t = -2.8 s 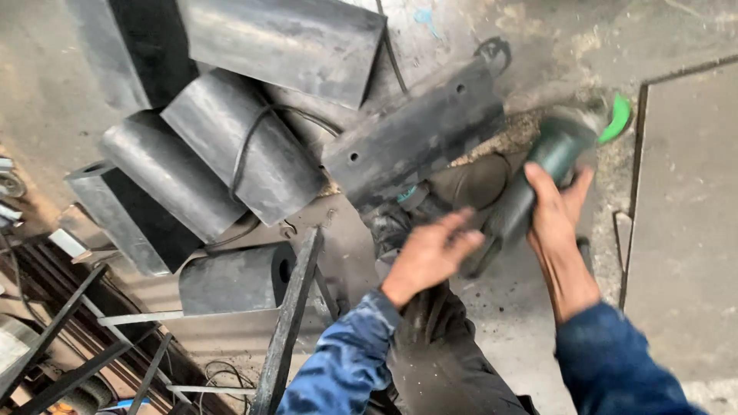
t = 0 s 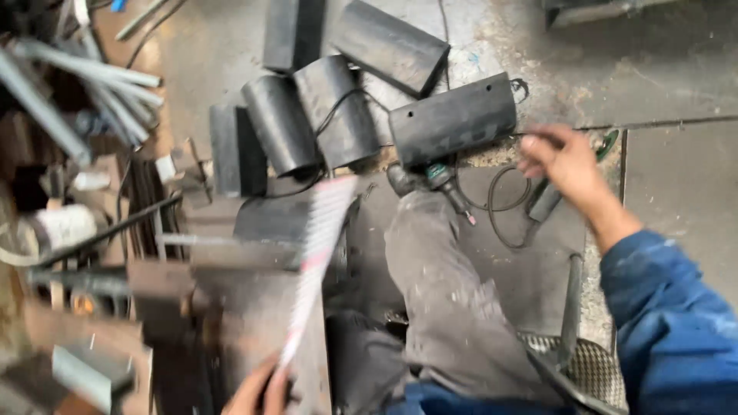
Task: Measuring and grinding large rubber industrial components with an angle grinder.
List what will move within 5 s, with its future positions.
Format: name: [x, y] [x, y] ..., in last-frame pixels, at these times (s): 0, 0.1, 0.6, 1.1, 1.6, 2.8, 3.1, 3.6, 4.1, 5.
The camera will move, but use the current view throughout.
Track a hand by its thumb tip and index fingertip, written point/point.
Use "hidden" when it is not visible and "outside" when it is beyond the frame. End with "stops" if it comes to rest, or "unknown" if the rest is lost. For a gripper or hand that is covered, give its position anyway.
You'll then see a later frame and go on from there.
white measuring tape strip: [314, 271] [357, 234] [419, 109] [424, 109] [430, 111] [426, 114] [423, 116] [431, 118] stops
left hand: [293, 343]/[292, 330] [320, 274]/[319, 266] [410, 112]/[405, 109] [404, 113]/[400, 104] [379, 124]/[369, 122] [377, 120]/[367, 122] [373, 124]/[364, 127] stops
right hand: [525, 139]/[524, 128] [523, 152]/[521, 144] [516, 87]/[531, 73] [503, 89]/[514, 80] [503, 94]/[522, 75] [506, 96]/[521, 89] [506, 97]/[522, 90] [516, 106]/[534, 95] stops

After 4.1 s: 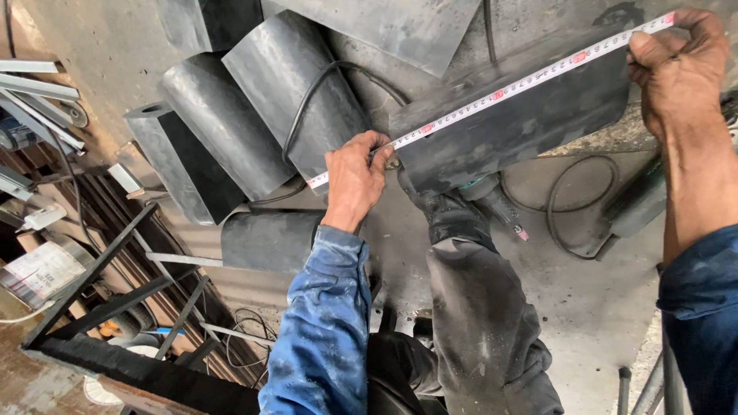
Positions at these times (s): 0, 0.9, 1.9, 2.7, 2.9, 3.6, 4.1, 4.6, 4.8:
white measuring tape strip: [484, 103] [486, 101] [471, 110] stops
right hand: [634, 44]/[670, 22] [635, 48]/[662, 33] [606, 52]/[639, 30] [601, 50]/[630, 29] [593, 50]/[625, 29] [600, 46]/[626, 28] stops

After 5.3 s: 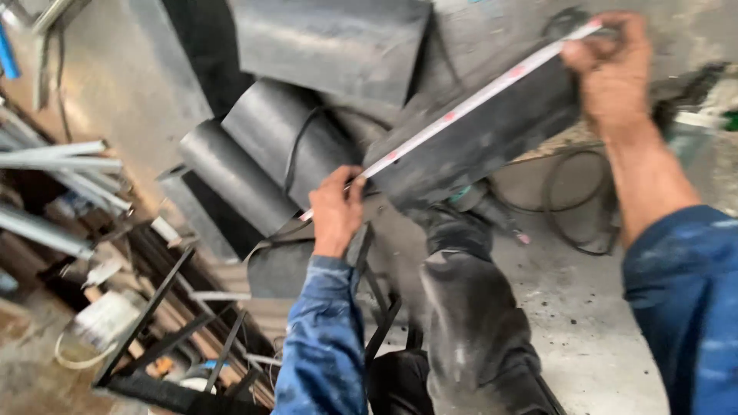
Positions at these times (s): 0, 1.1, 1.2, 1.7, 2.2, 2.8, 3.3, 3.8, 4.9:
angle grinder with green disc: [687, 143] [687, 143] [687, 143] [687, 143] [687, 143] [687, 143] [687, 143] [686, 141] [710, 281]
white measuring tape strip: [444, 122] [445, 120] [445, 120] [445, 121] [446, 122] [342, 126] [650, 34] [554, 20] [315, 115]
D-shaped rubber block with drilled holes: [475, 124] [475, 124] [475, 124] [475, 124] [475, 124] [467, 126] [558, 85] [609, 114] [582, 123]
left hand: [361, 177]/[358, 171] [362, 176]/[360, 171] [362, 176]/[360, 171] [362, 177]/[359, 174] [361, 179]/[358, 174] [366, 188]/[371, 189] [568, 171]/[558, 155] [488, 169]/[492, 165] [560, 159]/[529, 81]
right hand: [564, 57]/[594, 28] [579, 54]/[603, 31] [581, 57]/[602, 33] [583, 58]/[603, 28] [584, 56]/[607, 21] [548, 112]/[576, 82] [605, 89]/[600, 82] [638, 163]/[701, 167] [680, 295]/[680, 272]

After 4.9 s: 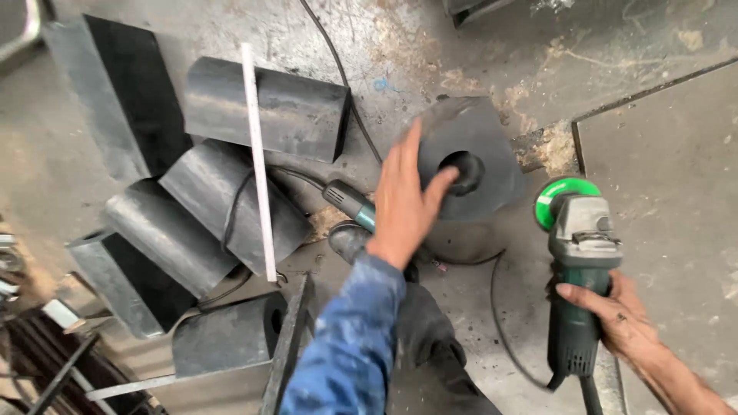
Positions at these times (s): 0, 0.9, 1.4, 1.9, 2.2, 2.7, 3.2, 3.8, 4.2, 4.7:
angle grinder with green disc: [579, 271] [702, 317] [697, 308] [601, 256] [482, 249] [487, 243] [480, 246] [477, 242] [476, 237] [480, 236]
D-shaped rubber block with drilled holes: [464, 159] [461, 133] stops
left hand: [452, 181]/[421, 130] [609, 388]/[608, 335] [600, 371]/[590, 331] [571, 342]/[540, 292] [540, 314]/[488, 276] [534, 300]/[480, 268] [531, 304]/[479, 273] [530, 295]/[470, 266] [531, 293]/[473, 265] [542, 292]/[478, 263]
right hand: [566, 288]/[566, 273] [688, 277]/[644, 251] [683, 263]/[641, 246] [558, 255]/[571, 217] [468, 272]/[499, 235] [474, 266]/[505, 239] [468, 267]/[497, 240] [469, 269]/[496, 239] [470, 263]/[497, 232] [471, 263]/[499, 231]

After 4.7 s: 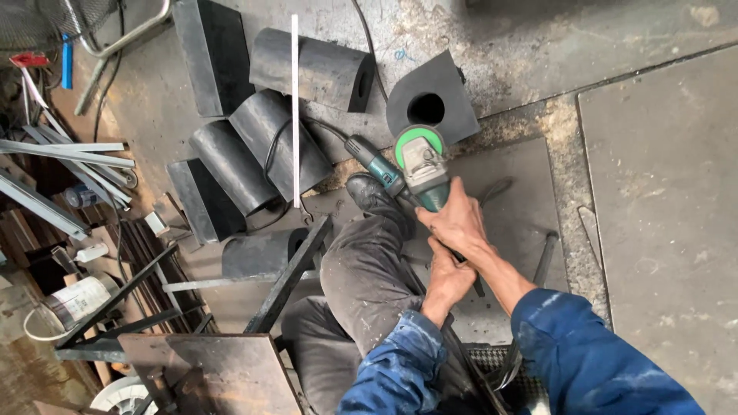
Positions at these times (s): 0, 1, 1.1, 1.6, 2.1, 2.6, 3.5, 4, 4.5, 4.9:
angle grinder with green disc: [430, 188] [447, 182] [457, 180] [463, 184] [462, 186] [461, 181] [452, 179] [458, 179] [458, 183] [438, 191]
left hand: [486, 252]/[442, 229] [490, 256]/[440, 228] [492, 256]/[445, 227] [492, 263]/[449, 232] [493, 266]/[442, 237] [496, 259]/[450, 231] [490, 252]/[450, 225] [487, 256]/[445, 226] [493, 259]/[452, 228] [484, 261]/[442, 236]
right hand: [422, 210]/[451, 191] [432, 208]/[462, 190] [437, 203]/[468, 185] [442, 207]/[475, 194] [442, 209]/[474, 197] [442, 205]/[474, 191] [435, 205]/[466, 188] [438, 203]/[468, 191] [437, 209]/[469, 194] [426, 216]/[455, 200]

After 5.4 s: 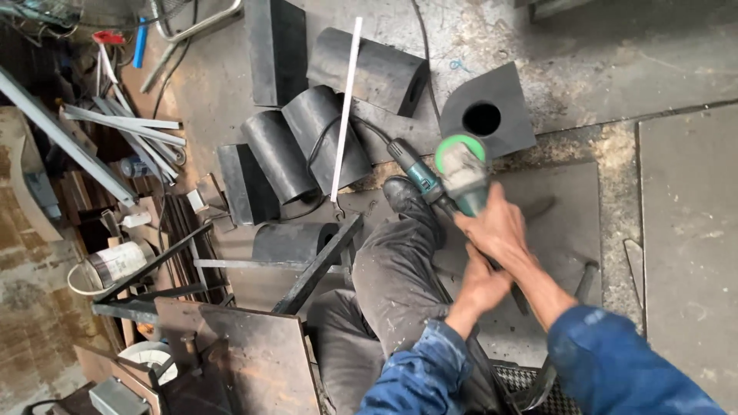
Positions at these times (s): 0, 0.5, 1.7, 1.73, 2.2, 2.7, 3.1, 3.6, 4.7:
angle grinder with green disc: [469, 193] [463, 193] [479, 190] [475, 193] [470, 189] [472, 188] [483, 181] [483, 178] [492, 183]
left hand: [519, 263]/[474, 233] [518, 261]/[478, 231] [531, 269]/[483, 235] [529, 269]/[484, 235] [527, 260]/[479, 228] [526, 263]/[491, 231] [532, 260]/[498, 232] [532, 257]/[493, 223] [531, 263]/[502, 231]
right hand: [459, 217]/[490, 195] [456, 217]/[485, 195] [471, 212]/[502, 200] [468, 213]/[498, 199] [465, 207]/[495, 190] [469, 209]/[500, 191] [479, 201]/[510, 189] [480, 199]/[511, 186] [480, 206]/[514, 191]

